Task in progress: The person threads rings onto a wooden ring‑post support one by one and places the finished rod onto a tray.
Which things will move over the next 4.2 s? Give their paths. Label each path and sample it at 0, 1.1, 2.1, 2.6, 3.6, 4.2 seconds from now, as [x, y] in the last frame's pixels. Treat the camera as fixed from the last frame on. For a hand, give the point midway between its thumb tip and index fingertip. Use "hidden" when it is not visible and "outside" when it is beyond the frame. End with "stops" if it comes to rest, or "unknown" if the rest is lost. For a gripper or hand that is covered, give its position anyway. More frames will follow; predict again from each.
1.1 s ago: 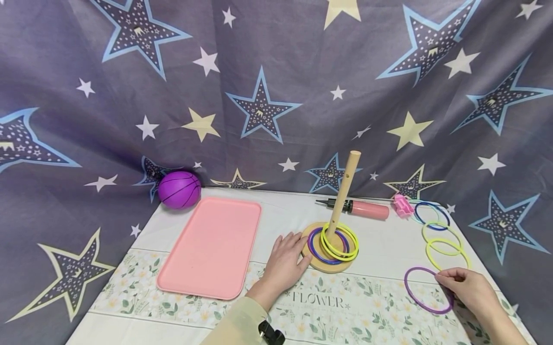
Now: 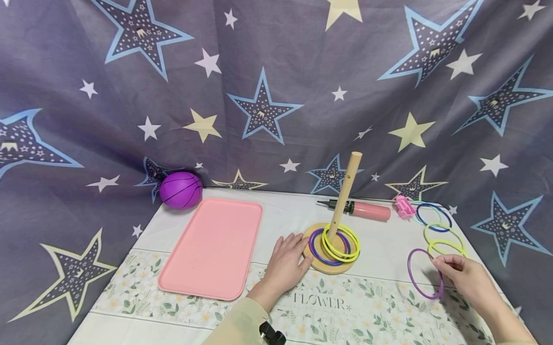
purple plastic ring: [426, 274] [400, 215] [367, 188] [363, 186] [356, 173] [347, 188]
right hand: [426, 260] [404, 202] [378, 178] [369, 174] [363, 166] [358, 183]

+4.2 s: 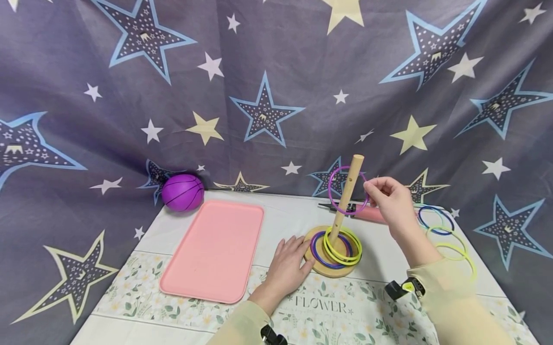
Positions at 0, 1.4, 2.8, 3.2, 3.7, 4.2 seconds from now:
purple plastic ring: [349, 191] [345, 241] stops
right hand: [360, 186] [354, 234] [388, 241] [410, 241] [445, 247] [459, 255]

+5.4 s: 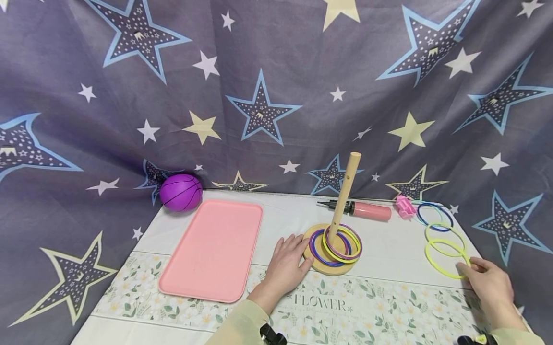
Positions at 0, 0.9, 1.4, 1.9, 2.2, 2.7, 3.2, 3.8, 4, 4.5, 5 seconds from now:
bright yellow plastic ring: [448, 259] [442, 267] [435, 261] [426, 247] [421, 240] [413, 230] [405, 225] [392, 220] [387, 218] [380, 211] [374, 195]
right hand: [461, 264] [455, 267] [447, 254] [435, 240] [427, 232] [422, 222] [416, 215] [403, 208] [398, 206] [390, 199] [385, 184]

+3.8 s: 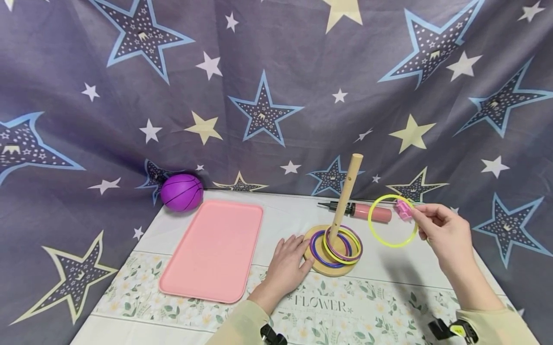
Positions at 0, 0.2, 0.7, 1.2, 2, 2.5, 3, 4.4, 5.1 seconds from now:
bright yellow plastic ring: [393, 221] [389, 219] [382, 212] [376, 196] [373, 177] [364, 172] [358, 182] [346, 234] [344, 244]
right hand: [404, 210] [399, 207] [392, 200] [387, 186] [384, 166] [374, 161] [368, 175] [354, 225] [354, 232]

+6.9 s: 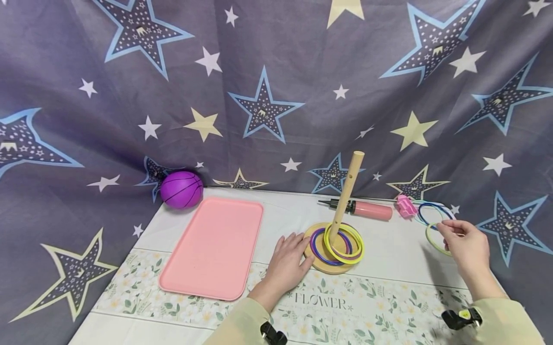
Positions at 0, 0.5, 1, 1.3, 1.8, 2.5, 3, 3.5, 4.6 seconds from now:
right hand: [433, 224] [434, 231] [432, 238] [431, 242] [429, 244] [427, 247] [428, 248] stops

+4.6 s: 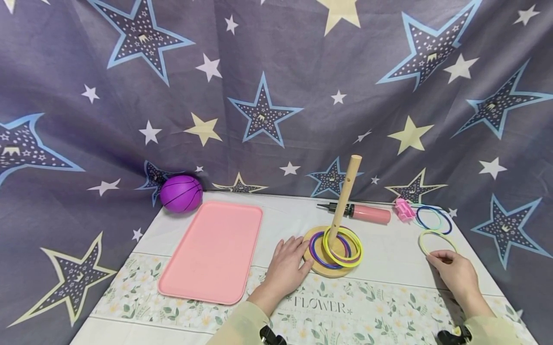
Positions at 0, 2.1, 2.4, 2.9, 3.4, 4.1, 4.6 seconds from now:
pale green plastic ring: [437, 247] [405, 240] [403, 241] [403, 229] [407, 221] [403, 215] [399, 211]
right hand: [425, 254] [406, 241] [405, 237] [411, 226] [418, 218] [418, 211] [415, 209]

